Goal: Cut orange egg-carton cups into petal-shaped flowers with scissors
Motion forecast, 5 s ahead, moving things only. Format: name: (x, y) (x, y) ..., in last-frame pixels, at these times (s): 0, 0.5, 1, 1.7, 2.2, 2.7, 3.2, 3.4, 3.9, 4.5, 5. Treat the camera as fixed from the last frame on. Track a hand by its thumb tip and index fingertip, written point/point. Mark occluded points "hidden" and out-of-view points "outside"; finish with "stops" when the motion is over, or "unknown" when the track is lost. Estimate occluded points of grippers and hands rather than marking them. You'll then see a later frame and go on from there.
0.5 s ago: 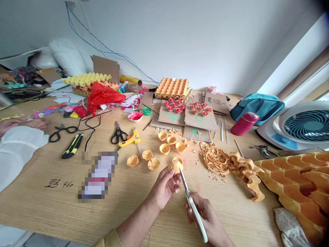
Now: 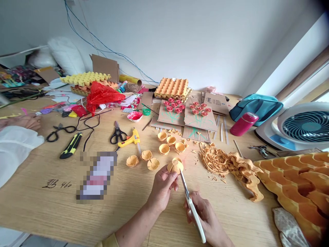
orange egg-carton cup: (175, 167) (178, 170) (178, 170) (179, 169) (179, 169) (178, 169) (178, 166) (178, 166) (174, 164) (177, 167) (182, 173)
left hand: (179, 172)/(177, 173) (182, 177)/(179, 179) (182, 176)/(179, 178) (183, 175)/(180, 177) (183, 175)/(181, 177) (182, 174)/(181, 175) (183, 173)/(182, 172) (183, 172)/(181, 171) (171, 169)/(171, 170) (173, 170)/(177, 171) (182, 183)/(181, 181)
right hand: (185, 206)/(189, 217) (187, 210)/(190, 217) (187, 210)/(188, 216) (187, 208)/(185, 213) (188, 209)/(186, 214) (187, 206)/(187, 214) (186, 204)/(190, 214) (185, 203)/(191, 213) (189, 210)/(186, 214) (185, 207)/(189, 215) (188, 205)/(191, 209)

